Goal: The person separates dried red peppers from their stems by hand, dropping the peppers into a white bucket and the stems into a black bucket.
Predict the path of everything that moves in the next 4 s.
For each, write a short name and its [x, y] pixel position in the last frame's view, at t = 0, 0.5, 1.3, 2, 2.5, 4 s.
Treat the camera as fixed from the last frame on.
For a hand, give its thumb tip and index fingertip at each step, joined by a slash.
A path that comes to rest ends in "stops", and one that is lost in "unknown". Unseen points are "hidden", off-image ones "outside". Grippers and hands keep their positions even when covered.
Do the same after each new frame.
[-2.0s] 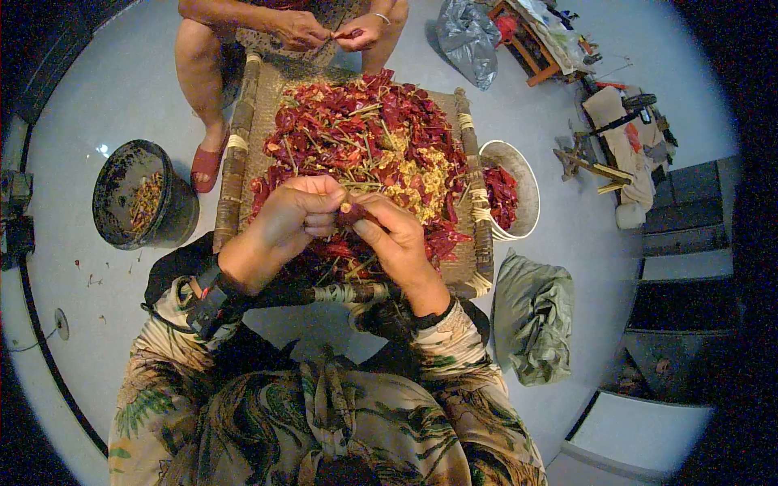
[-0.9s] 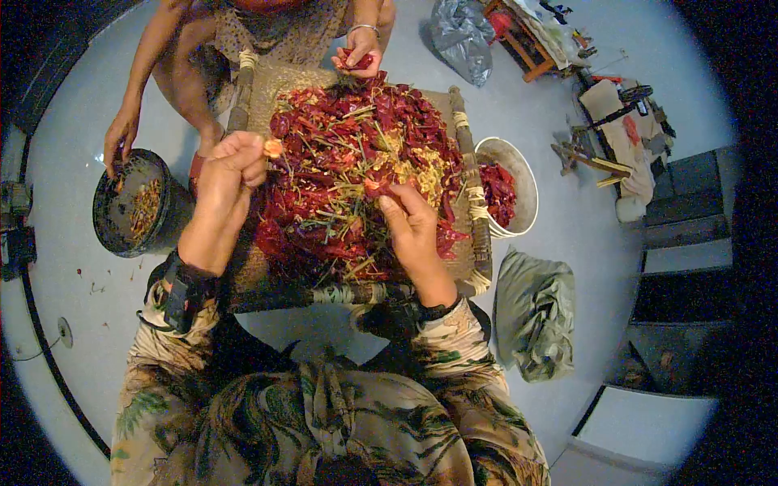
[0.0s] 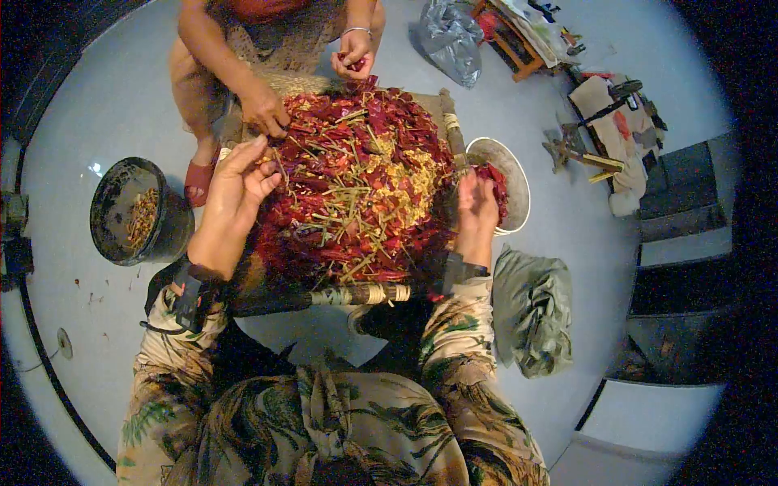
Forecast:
dried red pepper: hidden hidden [367, 185] [346, 202] [349, 207] [341, 218]
left hand: [256, 143]/[261, 138] [259, 147]/[262, 139] [340, 198]/[331, 184] [333, 199]/[326, 195] [336, 200]/[329, 197] [325, 193]/[323, 197]
right hand: [487, 178]/[477, 170] [319, 191]/[317, 176] [375, 188]/[375, 190] [343, 211]/[360, 171] [336, 221]/[343, 197] [342, 230]/[339, 208]

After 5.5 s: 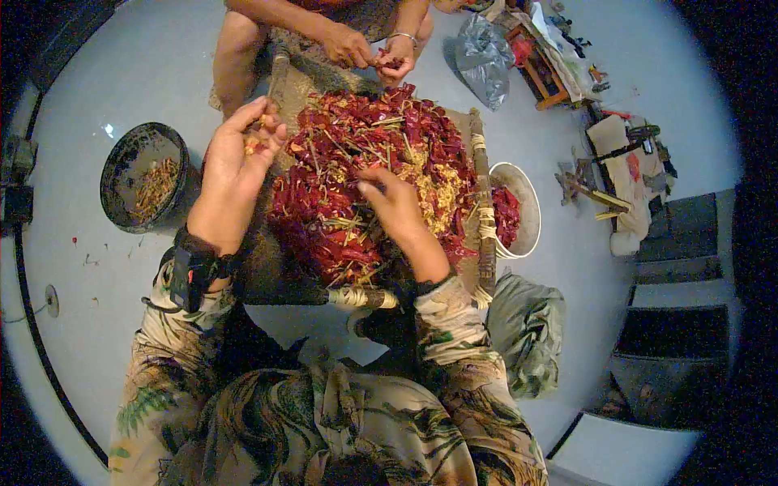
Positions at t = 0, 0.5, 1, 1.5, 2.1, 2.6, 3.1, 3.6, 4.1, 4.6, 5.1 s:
dried red pepper: hidden hidden [373, 198] [410, 193] [400, 192] [399, 209] [403, 207] [388, 223] [384, 225] [390, 216] [393, 225]
yellowish pepper stem: [254, 145] [265, 148] [285, 158] hidden hidden hidden hidden hidden hidden hidden hidden
left hand: [260, 102]/[263, 105] [272, 102]/[275, 106] [303, 120]/[302, 122] [392, 208]/[381, 204] [372, 189]/[365, 186] [387, 205]/[382, 198] [390, 207]/[389, 200] [384, 197]/[376, 204] [382, 194]/[375, 202] [384, 201]/[374, 195] [386, 200]/[377, 201]
right hand: [365, 187]/[367, 172] [305, 177]/[313, 153] [384, 196]/[389, 188] [427, 200]/[427, 198] [410, 216]/[429, 204] [386, 223]/[405, 195] [392, 225]/[401, 224] [394, 238]/[397, 228] [394, 241]/[396, 231] [383, 226]/[384, 213] [392, 226]/[380, 224]

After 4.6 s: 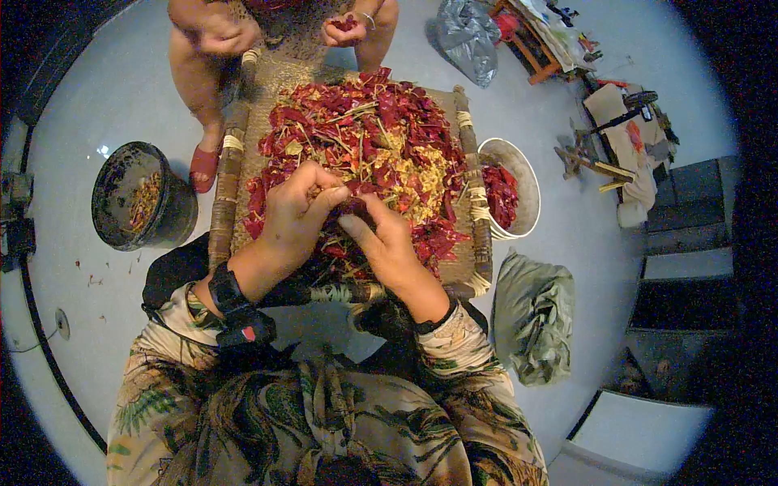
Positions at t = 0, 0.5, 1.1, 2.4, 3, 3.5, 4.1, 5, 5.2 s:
dried red pepper: [351, 208] [354, 216] [369, 220] [411, 183] [453, 176] hidden hidden hidden hidden
dried red pepper: hidden hidden hidden hidden hidden hidden [344, 199] [351, 182] [361, 190]
left hand: [342, 192]/[331, 187] [343, 191]/[334, 193] [269, 132]/[273, 136] [123, 173]/[118, 165] [287, 184]/[285, 165] [313, 216]/[312, 194] [311, 208]/[314, 203] [335, 184]/[337, 187] [343, 191]/[345, 195]
right hand: [345, 219]/[348, 205] [352, 219]/[341, 217] [361, 227]/[355, 224] [405, 190]/[400, 179] [474, 161]/[461, 157] [464, 161]/[449, 152] [383, 186]/[377, 181] [377, 188]/[372, 182] [368, 193]/[365, 187]

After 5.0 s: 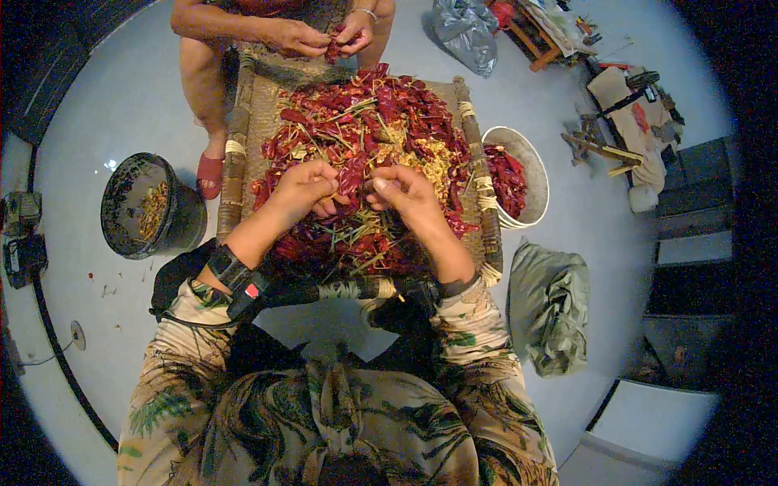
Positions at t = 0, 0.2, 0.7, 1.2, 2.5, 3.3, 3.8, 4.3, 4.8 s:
dried red pepper: [351, 177] [361, 185] [375, 177] [356, 185] [357, 194] [357, 198] [353, 199] [359, 196] [360, 194]
left hand: [335, 181]/[338, 184] [344, 187]/[346, 190] [349, 188]/[347, 179] [338, 183]/[333, 178] [337, 184]/[333, 185] [344, 203]/[339, 203] [338, 198]/[336, 198] [343, 194]/[341, 198] [345, 190]/[345, 193]
right hand: [377, 182]/[373, 176] [368, 187]/[365, 182] [377, 177]/[371, 185] [366, 184]/[380, 156] [356, 201]/[354, 199] [356, 208]/[357, 197] [352, 210]/[356, 199] [353, 204]/[354, 194] [359, 196]/[351, 199]

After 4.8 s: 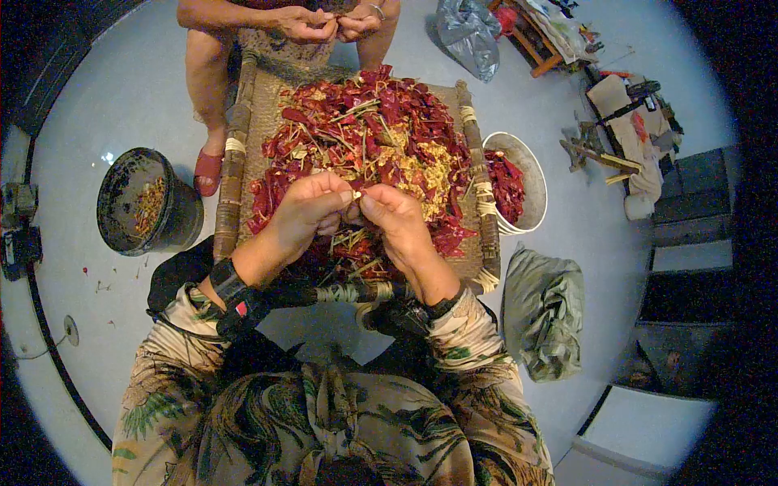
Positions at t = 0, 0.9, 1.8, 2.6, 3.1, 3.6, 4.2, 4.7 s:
dried red pepper: [363, 198] [392, 189] [396, 186] hidden hidden hidden hidden hidden
dried red pepper: hidden [343, 196] [351, 198] [365, 204] [369, 206] [362, 209] stops
left hand: [349, 193]/[348, 197] [310, 164]/[318, 167] [347, 177]/[340, 179] [358, 195]/[348, 195] [355, 199]/[348, 192] [350, 209]/[349, 203] [354, 201]/[350, 205] [351, 212]/[343, 211]
right hand: [362, 201]/[354, 203] [402, 174]/[387, 179] [384, 182]/[378, 182] [347, 217]/[361, 191] [362, 215]/[364, 195] [356, 215]/[367, 198] [352, 216]/[365, 204] [353, 222]/[362, 206]

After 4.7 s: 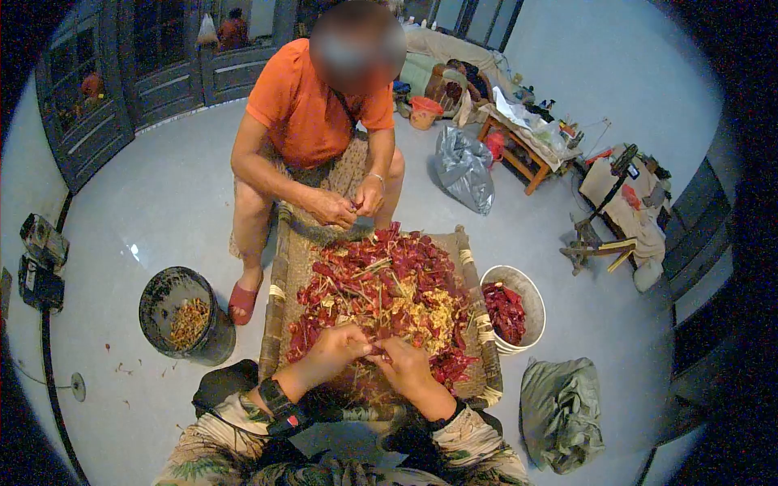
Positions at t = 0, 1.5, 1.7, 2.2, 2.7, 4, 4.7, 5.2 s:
dried red pepper: [376, 350] [385, 335] [384, 337] [389, 340] [378, 338] stops
left hand: [371, 350]/[365, 350] [187, 306]/[181, 288] [203, 310]/[196, 295] [379, 348]/[372, 343] [368, 343]/[366, 335] [371, 352]/[371, 344] [359, 329]/[355, 330] [374, 342]/[370, 344]
right hand: [373, 357]/[379, 346] [381, 341]/[389, 334] [380, 344]/[386, 334] [390, 347]/[394, 334] [381, 350]/[383, 334] [382, 349]/[381, 341] [389, 349]/[388, 340] [383, 347]/[386, 335]

